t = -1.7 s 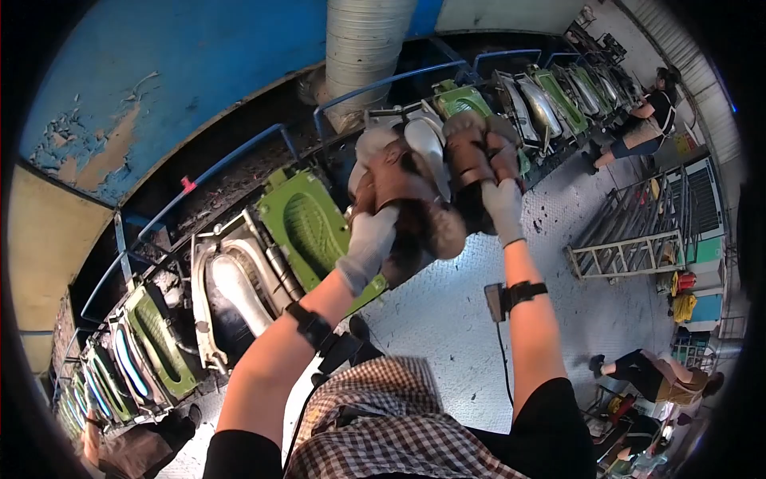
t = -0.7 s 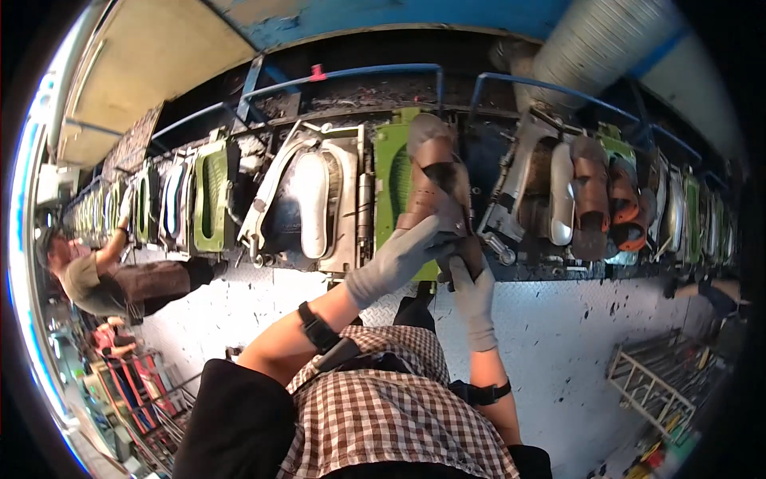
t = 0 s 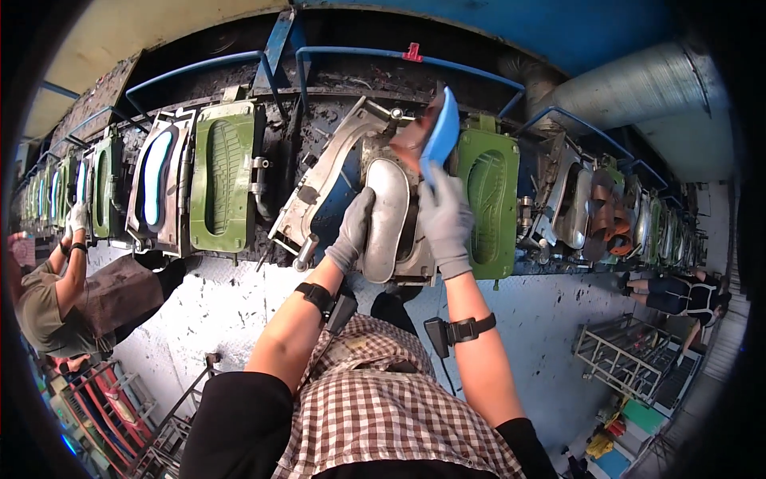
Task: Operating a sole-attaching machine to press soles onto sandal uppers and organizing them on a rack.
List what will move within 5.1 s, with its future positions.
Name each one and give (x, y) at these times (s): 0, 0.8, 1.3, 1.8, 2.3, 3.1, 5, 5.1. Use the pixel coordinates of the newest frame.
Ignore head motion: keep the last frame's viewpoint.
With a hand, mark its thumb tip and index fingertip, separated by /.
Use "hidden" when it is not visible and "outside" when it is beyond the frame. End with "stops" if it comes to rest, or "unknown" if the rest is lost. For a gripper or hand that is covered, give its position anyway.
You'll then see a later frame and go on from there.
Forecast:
brown sandal upper with blue insole: (431, 135) (372, 227) (372, 224) (397, 197) (419, 176) (434, 195) stops
brown sandal upper with blue insole: (598, 213) (598, 213) (598, 213) (598, 213) (601, 211) (605, 178) (582, 202) (582, 202)
brown sandal upper with blue insole: (618, 216) (618, 216) (618, 216) (618, 216) (618, 216) (618, 216) (598, 212) (605, 211)
brown sandal upper with blue insole: (622, 238) (622, 238) (622, 238) (622, 238) (622, 238) (622, 238) (629, 249) (643, 253)
left hand: (365, 189)/(381, 191) (330, 243)/(367, 239) (379, 199)/(368, 181) (401, 170)/(383, 149) (420, 200)/(400, 172) (567, 223)/(563, 215) (591, 203)/(590, 195) (597, 208)/(598, 201)
right hand: (425, 187)/(432, 166) (374, 297)/(370, 283) (383, 235)/(392, 219) (417, 206)/(429, 176) (585, 232)/(602, 233) (600, 206)/(601, 195) (625, 252)/(630, 240) (640, 259)/(645, 246)

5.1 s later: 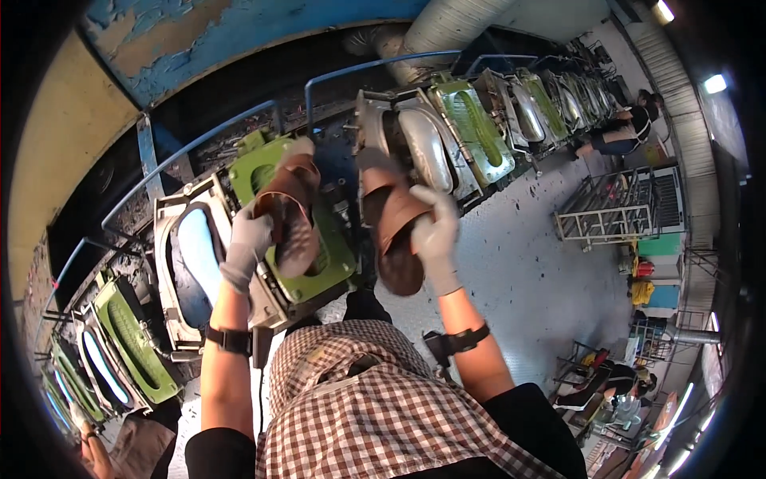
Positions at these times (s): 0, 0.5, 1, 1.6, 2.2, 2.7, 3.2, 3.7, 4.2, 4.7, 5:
brown sandal upper with blue insole: (291, 206) (452, 152) (446, 103) (418, 141) (420, 173) (423, 153) (432, 146) stops
brown sandal upper with blue insole: (394, 222) (513, 119) (513, 119) (513, 119) (513, 119) (513, 119) (517, 126) (566, 111) (558, 92) (560, 113) (554, 117)
left hand: (270, 215)/(276, 201) (453, 189)/(445, 160) (397, 152)/(397, 153) (403, 179)/(407, 172) (412, 156)/(390, 142) (414, 133)/(382, 124) (476, 144)/(467, 137) (524, 111)/(505, 111) (523, 135)/(511, 133) (527, 136)/(515, 132) (520, 122)/(512, 122)
right hand: (428, 215)/(418, 191) (478, 178)/(471, 172) (465, 127)/(467, 112) (443, 180)/(435, 169) (435, 184)/(437, 164) (440, 153)/(431, 132) (514, 150)/(520, 129) (558, 131)/(555, 128) (532, 122)/(526, 115) (543, 139)/(536, 131) (528, 136)/(523, 129)

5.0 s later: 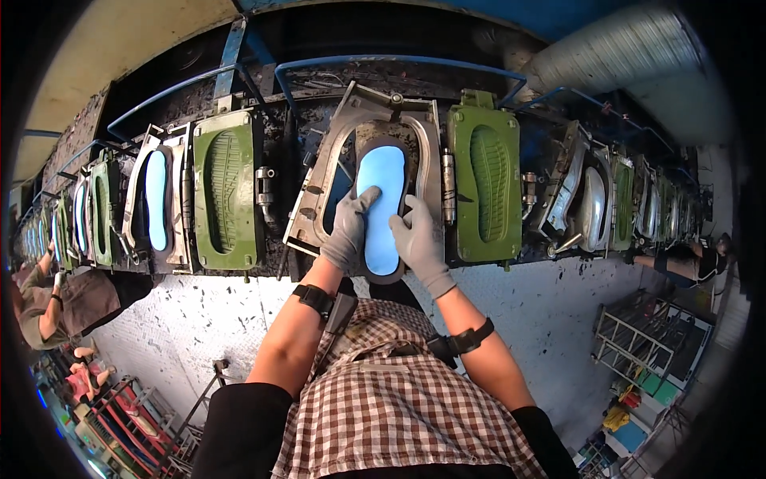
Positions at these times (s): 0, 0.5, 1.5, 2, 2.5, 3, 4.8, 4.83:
brown sandal upper with blue insole: (382, 210) (409, 185) (394, 323) hidden hidden hidden hidden hidden
left hand: (377, 188)/(381, 183) (405, 167)/(388, 147) (404, 420)/(406, 416) (442, 442)/(452, 437) (424, 437)/(423, 435) (416, 430)/(413, 427) (417, 421)/(418, 413) (411, 418)/(412, 410)
right hand: (392, 219)/(406, 202) (424, 190)/(431, 159) (342, 381)/(331, 381) (375, 436)/(369, 437) (374, 442)/(367, 441) (350, 392)/(345, 389) (369, 318)/(365, 315) (369, 317)/(365, 313)

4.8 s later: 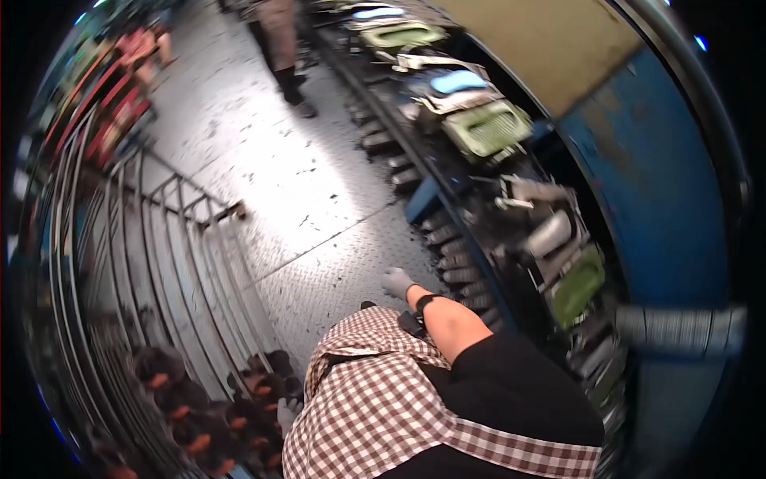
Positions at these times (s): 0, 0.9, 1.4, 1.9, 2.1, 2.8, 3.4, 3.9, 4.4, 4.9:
pair of brown sandal uppers: (157, 443) (157, 443) (157, 443) (157, 443) (157, 443) (157, 443) outside outside stops
pair of brown sandal uppers: (130, 386) (130, 386) (130, 386) (130, 386) (130, 386) (130, 386) (247, 424) (281, 466) outside outside
left hand: (281, 397)/(288, 394) (280, 364)/(284, 360) (311, 352)/(315, 349) (354, 363)/(351, 356) (352, 392)/(348, 385) outside outside outside stops
right hand: (388, 277)/(386, 274) (419, 305)/(420, 302) (431, 315)/(428, 313) (477, 350)/(476, 346) (469, 345)/(469, 341) (315, 357)/(306, 351) (257, 439)/(236, 421) (277, 462)/(257, 453) outside/(280, 478) (298, 473)/(291, 466)

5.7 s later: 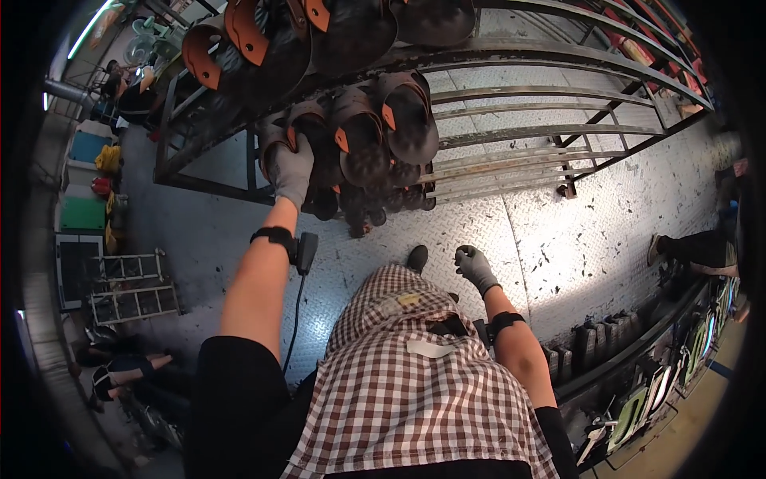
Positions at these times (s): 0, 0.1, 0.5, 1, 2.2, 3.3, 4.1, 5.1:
pair of brown sandal uppers: (294, 146) (324, 143) (324, 143) (324, 143) hidden hidden hidden hidden
brown sandal upper with blue insole: hidden hidden hidden hidden (629, 350) (662, 427) (689, 368) (681, 365)
brown sandal upper with blue insole: hidden hidden hidden hidden (608, 377) (607, 471) stops
brown sandal upper with blue insole: hidden hidden hidden hidden (572, 456) outside stops
left hand: (309, 132)/(297, 133) (312, 142)/(302, 136) (358, 201)/(350, 191) (367, 229)/(358, 229) (612, 354)/(612, 350) (663, 416)/(654, 422) (690, 347)/(680, 349) (678, 374)/(676, 374)
right hand: (462, 250)/(461, 251) (460, 244)/(461, 244) (410, 190)/(417, 168) (417, 203)/(423, 208) (560, 467)/(553, 474) (641, 423)/(636, 426) (687, 347)/(687, 354) (672, 368)/(666, 378)

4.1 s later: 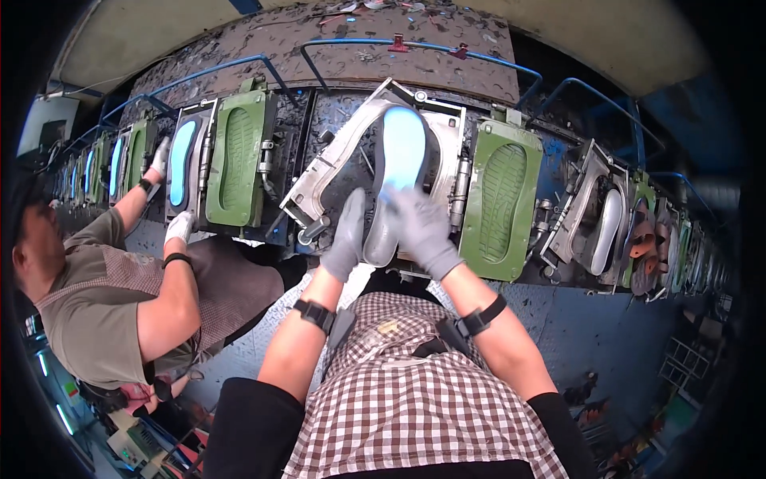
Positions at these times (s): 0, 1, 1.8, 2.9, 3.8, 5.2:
brown sandal upper with blue insole: (401, 156) (412, 174) (419, 179) stops
brown sandal upper with blue insole: (640, 239) (640, 239) (631, 229) (584, 239) (641, 227) (652, 236)
brown sandal upper with blue insole: (649, 257) (649, 257) (649, 257) (649, 257) (649, 257) (681, 222)
left hand: (369, 189)/(380, 185) (412, 143)/(394, 123) (605, 222)/(591, 208) (580, 227)/(576, 223) (621, 262)/(630, 237) (662, 242)/(653, 238)
right hand: (389, 210)/(387, 186) (431, 183)/(437, 157) (618, 249)/(622, 242) (585, 240)/(583, 223) (658, 273)/(675, 263) (682, 243)/(684, 235)

